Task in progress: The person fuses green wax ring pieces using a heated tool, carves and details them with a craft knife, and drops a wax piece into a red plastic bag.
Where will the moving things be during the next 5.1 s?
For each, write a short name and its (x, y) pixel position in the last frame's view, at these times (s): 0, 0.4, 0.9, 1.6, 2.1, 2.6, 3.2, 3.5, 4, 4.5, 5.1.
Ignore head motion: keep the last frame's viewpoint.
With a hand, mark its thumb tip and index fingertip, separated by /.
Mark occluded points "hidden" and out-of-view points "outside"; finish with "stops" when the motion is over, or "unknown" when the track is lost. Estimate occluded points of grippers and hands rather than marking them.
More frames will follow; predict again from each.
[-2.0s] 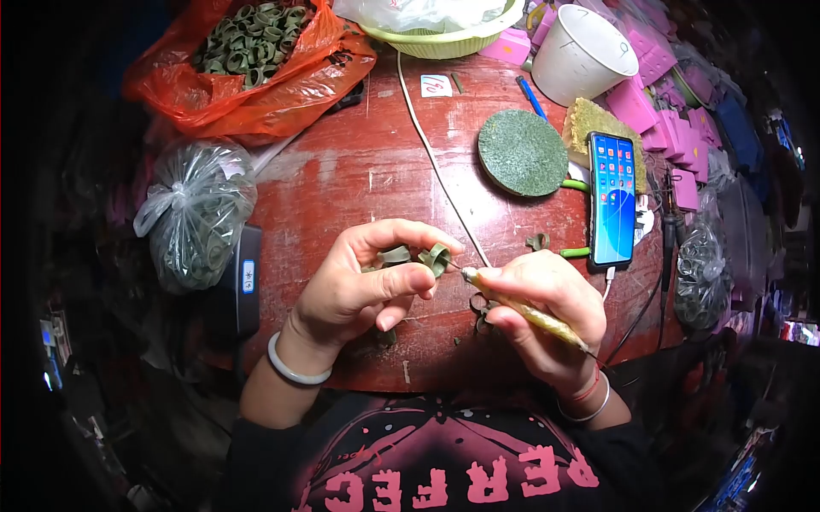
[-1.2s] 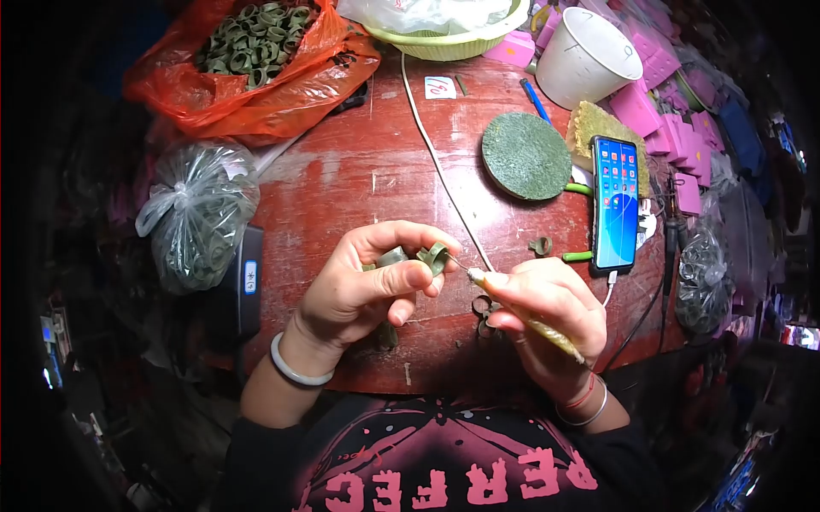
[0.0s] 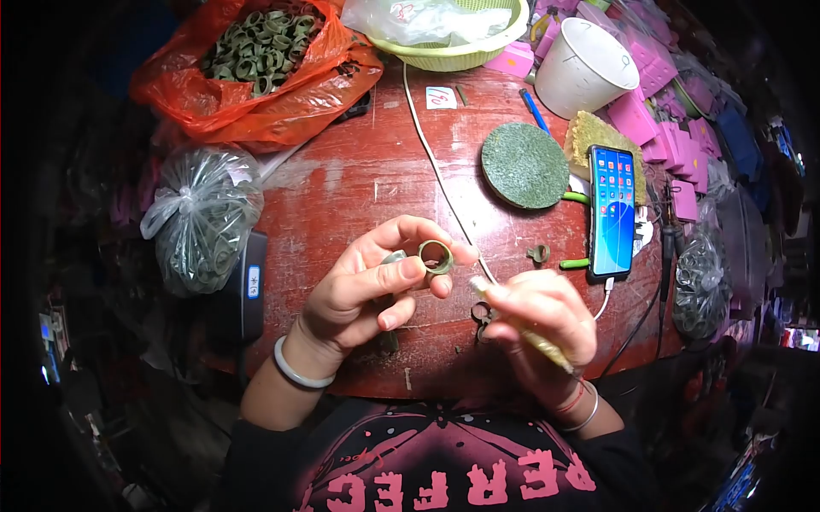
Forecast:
green wax ring with ornament: (436, 256) (439, 254) (446, 261) stops
yellow-handled craft knife: (532, 335) (675, 271) (692, 285) (580, 323) (577, 320) (577, 320) (580, 322) (577, 322) (575, 320) (576, 320) (587, 317)
black soldering iron: (668, 238) (670, 232) (700, 232) (536, 291) (534, 289) (534, 290) (537, 290) (531, 292) (528, 290) (529, 291) (554, 275)
left hand: (411, 262)/(438, 235) (419, 256)/(436, 223) (426, 267)/(449, 231) (436, 273)/(453, 233) (437, 276)/(454, 235) stops
right hand: (486, 328)/(498, 289) (670, 244)/(679, 237) (683, 247)/(696, 248) (529, 307)/(567, 291) (528, 308)/(564, 289) (527, 308)/(564, 289) (530, 307)/(566, 291) (525, 309)/(564, 290) (522, 310)/(561, 289) (523, 310)/(561, 291) (550, 292)/(579, 277)

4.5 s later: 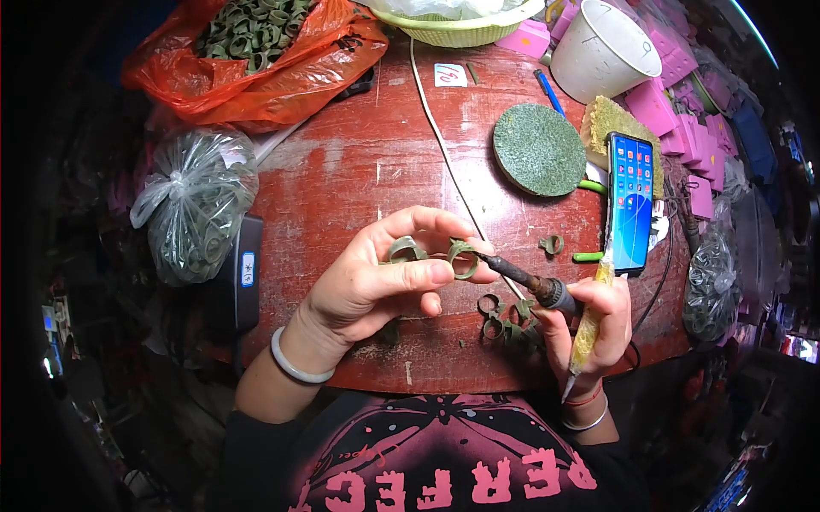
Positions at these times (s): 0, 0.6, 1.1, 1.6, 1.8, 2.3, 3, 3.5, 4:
yellow-handled craft knife: (591, 321) (602, 319) (613, 291) (600, 325) (595, 323) (604, 310) (615, 295) (616, 292) (593, 326)
black soldering iron: (545, 291) (573, 274) (595, 231) (562, 287) (553, 284) (572, 261) (594, 234) (596, 235) (555, 281)
right hand: (535, 307)/(577, 289) (564, 289)/(596, 275) (605, 258)/(621, 241) (556, 305)/(591, 285) (547, 302)/(583, 283) unknown

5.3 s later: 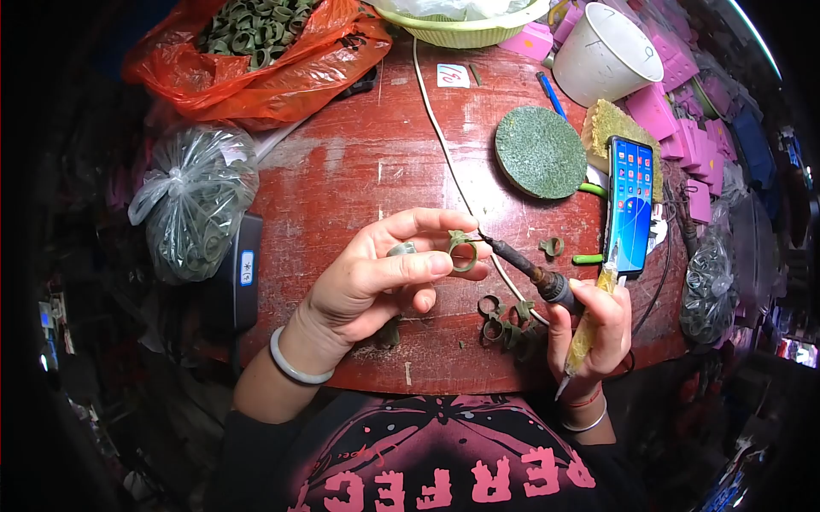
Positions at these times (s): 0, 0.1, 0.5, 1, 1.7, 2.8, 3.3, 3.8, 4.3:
yellow-handled craft knife: (588, 324) (588, 324) (589, 325) (585, 324) (608, 298) (591, 324) (592, 323) stops
black soldering iron: (548, 284) (548, 284) (549, 287) (545, 287) (588, 240) (548, 285) (550, 285) (561, 286) (561, 287)
right hand: (546, 301)/(580, 282) (546, 301)/(579, 282) (546, 304)/(580, 285) (544, 304)/(577, 286) (594, 260)/(613, 250) (549, 301)/(581, 284) (549, 301)/(582, 284) (555, 303)/(590, 284) (556, 305)/(589, 285)

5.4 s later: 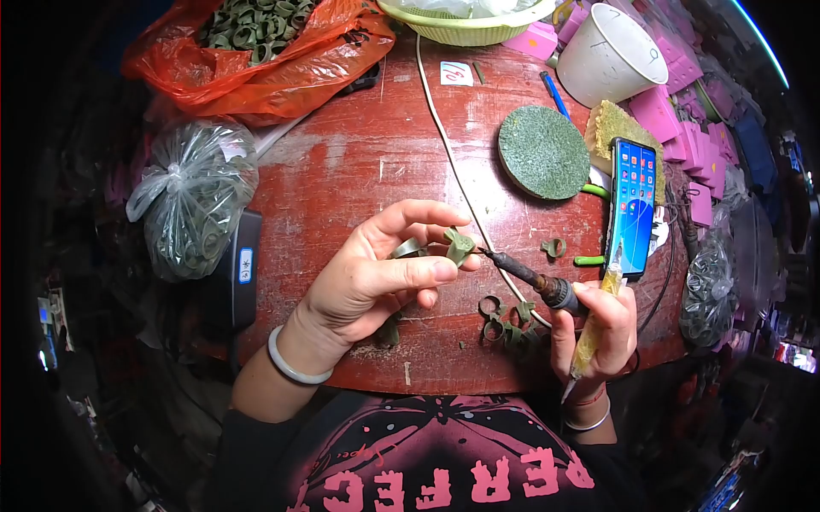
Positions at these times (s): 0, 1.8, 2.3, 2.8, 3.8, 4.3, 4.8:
yellow-handled craft knife: (594, 323) (596, 324) (606, 306) (601, 301) (593, 322) (603, 324) (597, 299)
black soldering iron: (552, 291) (554, 291) (587, 246) (583, 243) (553, 286) (571, 286) (580, 236)
right hand: (551, 307)/(584, 288) (552, 308)/(585, 290) (590, 268)/(610, 257) (588, 264)/(607, 254) (550, 303)/(585, 284) (566, 298)/(598, 280) (587, 265)/(605, 248)

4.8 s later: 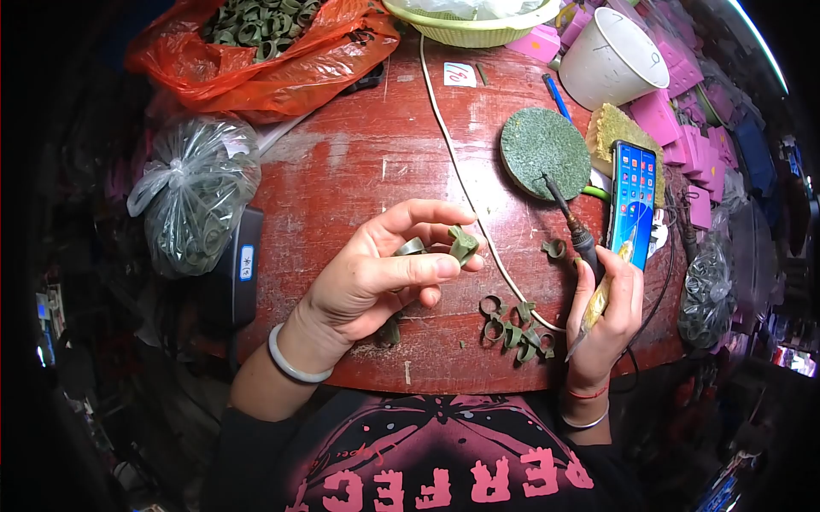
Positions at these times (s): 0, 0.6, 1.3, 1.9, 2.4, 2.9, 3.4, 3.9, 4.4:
yellow-handled craft knife: (597, 300) (597, 323) stops
black soldering iron: (580, 237) (561, 287) (556, 286) (557, 287) (567, 284) (559, 283) stops
right hand: (588, 266)/(606, 249) (549, 306)/(589, 284) stops

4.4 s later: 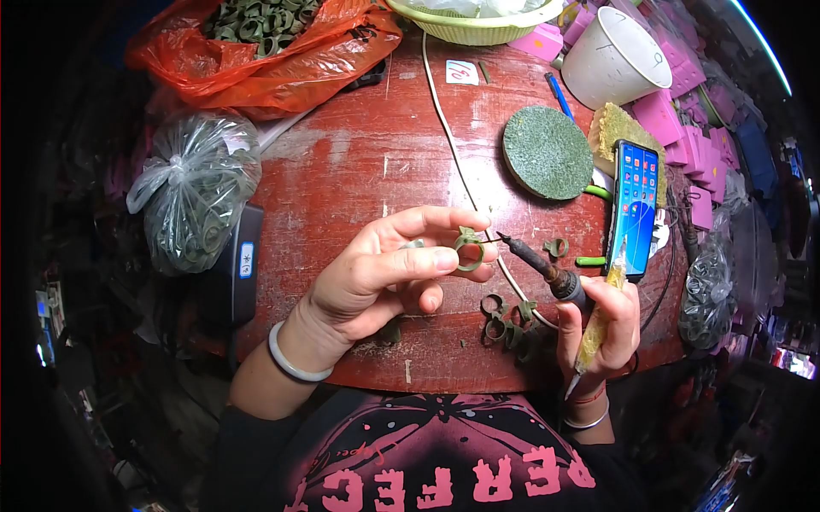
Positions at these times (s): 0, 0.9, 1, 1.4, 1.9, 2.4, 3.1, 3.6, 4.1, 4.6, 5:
left hand: (444, 261)/(478, 220) (444, 261)/(477, 221) (444, 260)/(478, 220) (443, 259)/(476, 219) (441, 251)/(470, 211) (448, 249)/(467, 203) (449, 252)/(467, 204) (448, 251)/(475, 213) stops

